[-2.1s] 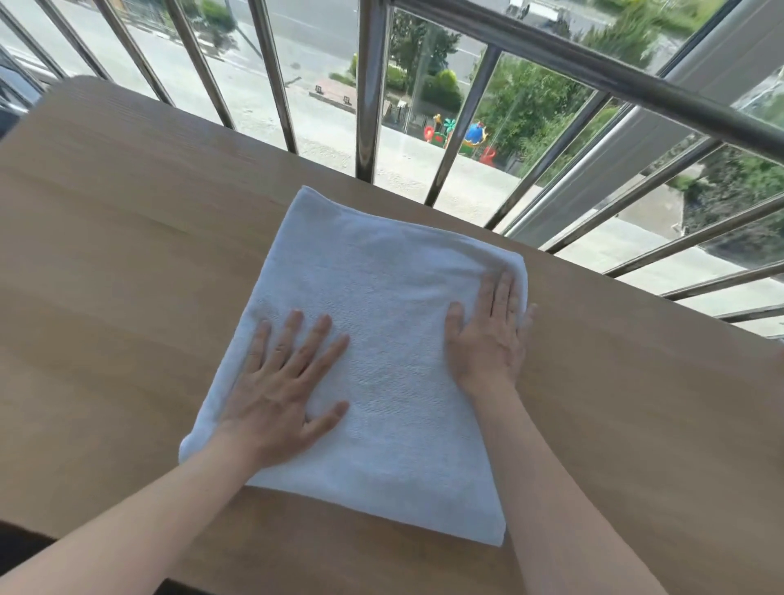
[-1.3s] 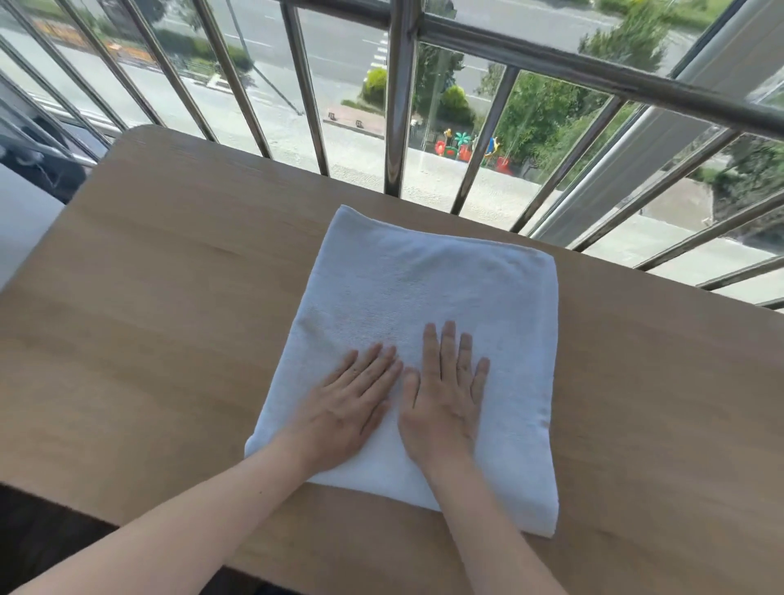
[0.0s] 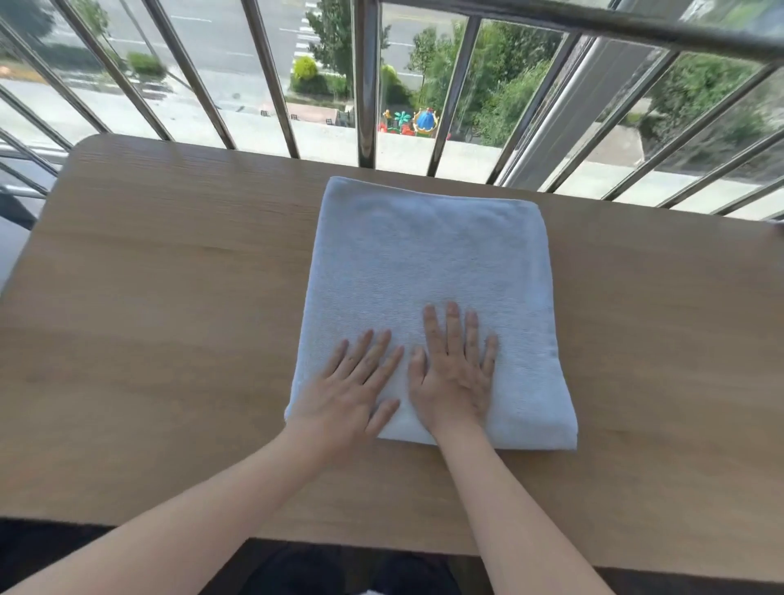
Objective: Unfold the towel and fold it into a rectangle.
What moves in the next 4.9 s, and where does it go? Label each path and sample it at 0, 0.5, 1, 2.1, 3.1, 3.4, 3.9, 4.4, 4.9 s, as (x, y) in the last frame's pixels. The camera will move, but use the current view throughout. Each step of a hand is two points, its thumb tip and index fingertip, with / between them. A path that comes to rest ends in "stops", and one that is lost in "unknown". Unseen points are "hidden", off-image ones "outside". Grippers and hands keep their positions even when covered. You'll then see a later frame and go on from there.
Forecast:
white towel: (431, 309) (428, 317) (426, 306) (427, 233) (441, 230) (441, 230) (442, 233) (427, 239) (249, 248)
left hand: (395, 397)/(394, 345) (324, 429)/(345, 387) (307, 373)/(333, 324) (361, 180)/(331, 231) (427, 190)/(416, 157) (416, 183)/(399, 155) (406, 190)/(382, 150) (368, 180)/(333, 163) (167, 187)/(141, 166)
right hand: (420, 347)/(435, 305) (463, 457)/(470, 384) (489, 394)/(477, 352) (485, 188)/(488, 189) (476, 194)/(485, 171) (496, 190)/(504, 171) (499, 198)/(514, 179) (504, 203)/(523, 190) (317, 206)/(349, 194)

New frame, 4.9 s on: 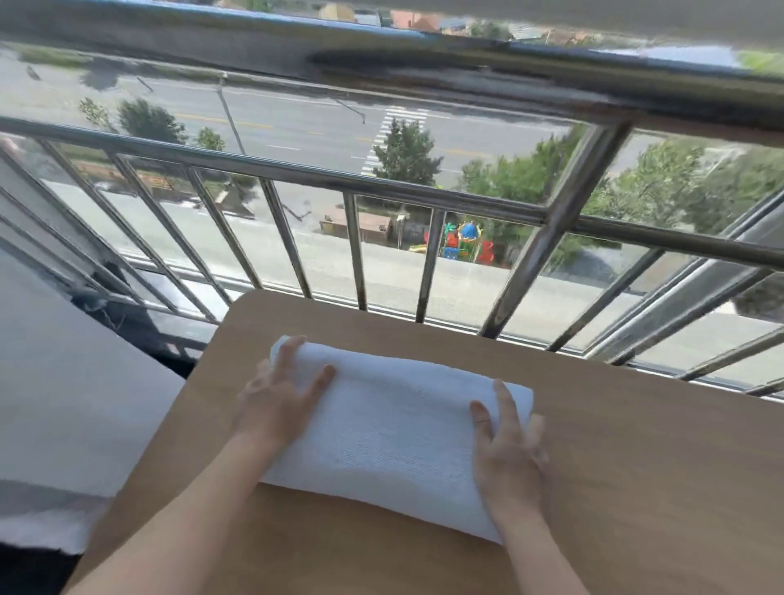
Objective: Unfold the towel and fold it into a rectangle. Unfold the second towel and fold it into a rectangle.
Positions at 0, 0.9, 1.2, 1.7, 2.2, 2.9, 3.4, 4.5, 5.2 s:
white towel: (394, 432) (331, 350) (329, 348) (326, 345) (323, 343) (303, 326) stops
left hand: (328, 363)/(303, 336) (266, 278)/(245, 261) (265, 282)/(245, 254) (303, 315)/(311, 277) (302, 320)/(309, 281) (465, 486)/(465, 416) outside outside outside
right hand: (479, 404)/(499, 381) (392, 306)/(411, 299) (386, 306)/(409, 295) (322, 314)/(350, 286) (378, 329)/(400, 305) (562, 502)/(599, 440) outside outside outside

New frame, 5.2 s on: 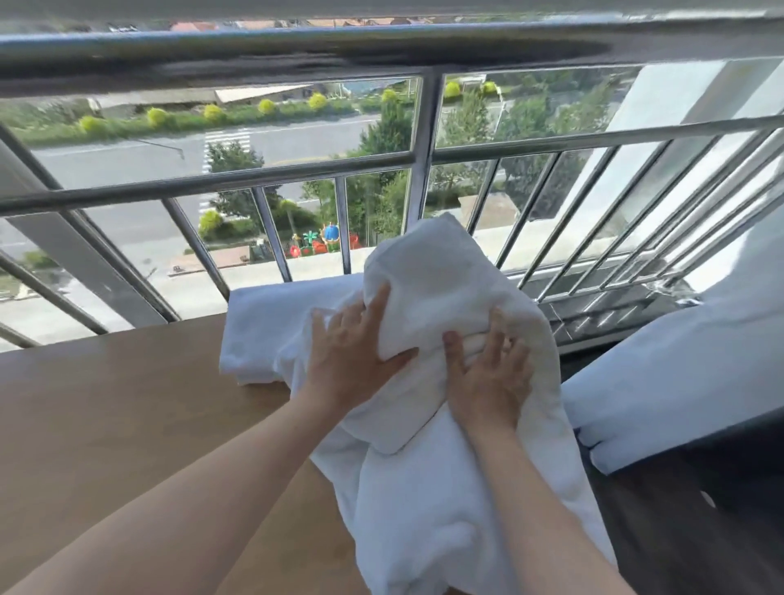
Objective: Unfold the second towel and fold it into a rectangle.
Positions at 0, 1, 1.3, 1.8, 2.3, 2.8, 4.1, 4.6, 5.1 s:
white towel: (447, 374) (269, 416) outside outside outside outside outside outside outside
left hand: (416, 349)/(383, 283) (71, 359)/(0, 240) outside outside outside outside outside outside outside
right hand: (451, 334)/(500, 308) (224, 298)/(297, 242) outside outside outside outside outside outside outside

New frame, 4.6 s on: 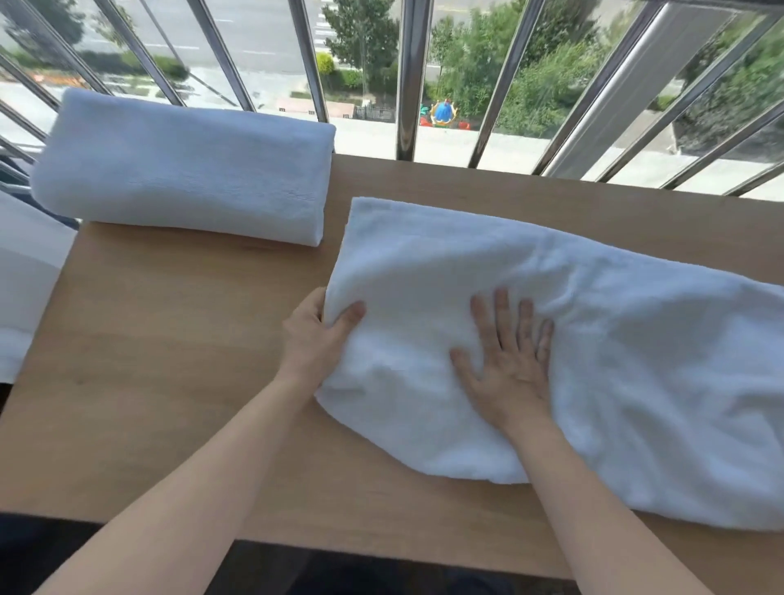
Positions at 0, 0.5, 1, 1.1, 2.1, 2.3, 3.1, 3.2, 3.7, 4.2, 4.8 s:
white towel: (564, 362) (551, 374) (540, 374) (544, 374) (527, 380) (533, 376) (584, 375) (590, 375) (629, 376) (603, 369) (635, 377)
left hand: (368, 301)/(357, 306) (358, 346)/(355, 307) (340, 371)/(325, 363) (340, 367)/(337, 354) (547, 378)/(542, 331) (604, 365)/(578, 326) (718, 377)/(698, 330) (715, 376)/(698, 330) (724, 371)/(699, 325) (705, 377)/(692, 329) (714, 372)/(697, 327)
right hand: (458, 349)/(482, 296) (456, 350)/(478, 301) (453, 362)/(470, 314) (454, 362)/(471, 314) (631, 341)/(638, 307) (694, 340)/(705, 306) outside outside outside outside outside

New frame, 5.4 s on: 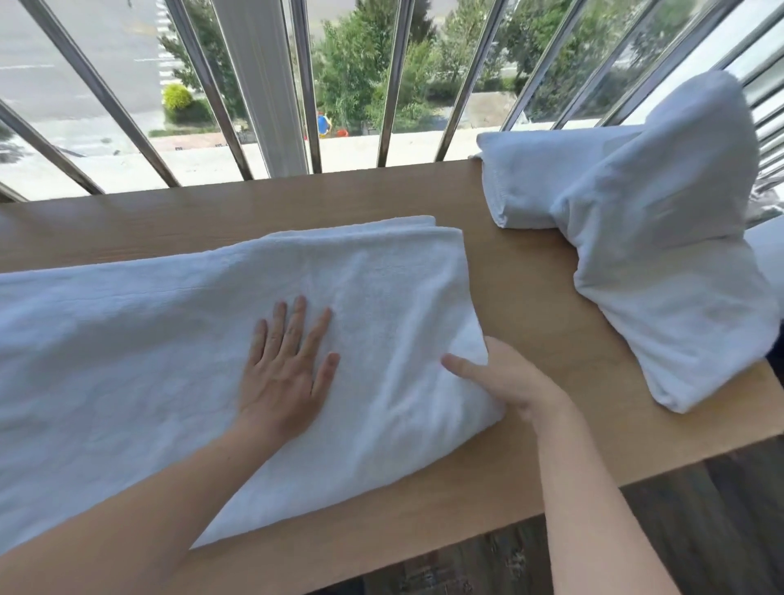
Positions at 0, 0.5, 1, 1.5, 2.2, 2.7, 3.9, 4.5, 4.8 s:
white towel: (208, 386) (222, 380) (202, 380) (226, 367) (230, 358) (240, 348) (242, 351) (183, 364) (170, 372)
left hand: (330, 353)/(321, 309) (336, 352)/(327, 308) (254, 288)/(246, 255) (272, 274)/(252, 262) (268, 273)/(256, 248) (234, 258)/(190, 255) (109, 289)/(89, 284) outside/(6, 305) outside
right hand: (439, 351)/(436, 347) (461, 364)/(468, 365) (446, 244)/(463, 255) (436, 251)/(462, 248) (443, 231)/(460, 237) (457, 233)/(469, 234) (174, 325)/(202, 281) (100, 325)/(135, 271) (88, 337)/(127, 277)

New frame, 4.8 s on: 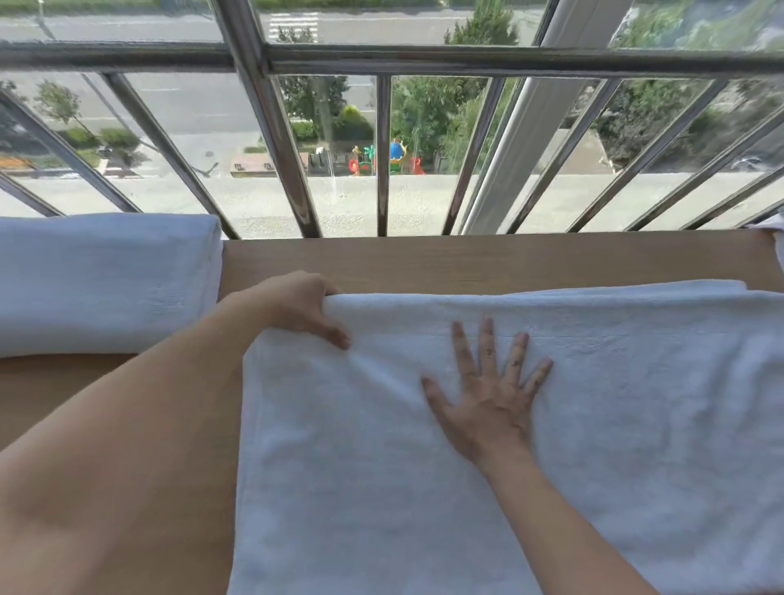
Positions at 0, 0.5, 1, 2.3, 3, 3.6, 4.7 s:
white towel: (527, 429) (521, 438) (490, 440) (556, 421) (551, 419) (562, 432) (536, 441)
left hand: (354, 345)/(343, 322) (383, 390)/(376, 337) (542, 466)/(526, 412) (619, 398)/(596, 342) (617, 397)/(596, 341) (621, 396)/(600, 340) (474, 484)/(472, 434)
right hand: (429, 377)/(462, 323) (455, 380)/(477, 334) (585, 446)/(591, 401) (631, 350)/(625, 308) (650, 417)/(658, 369) (667, 451)/(680, 401) (498, 449)/(516, 401)

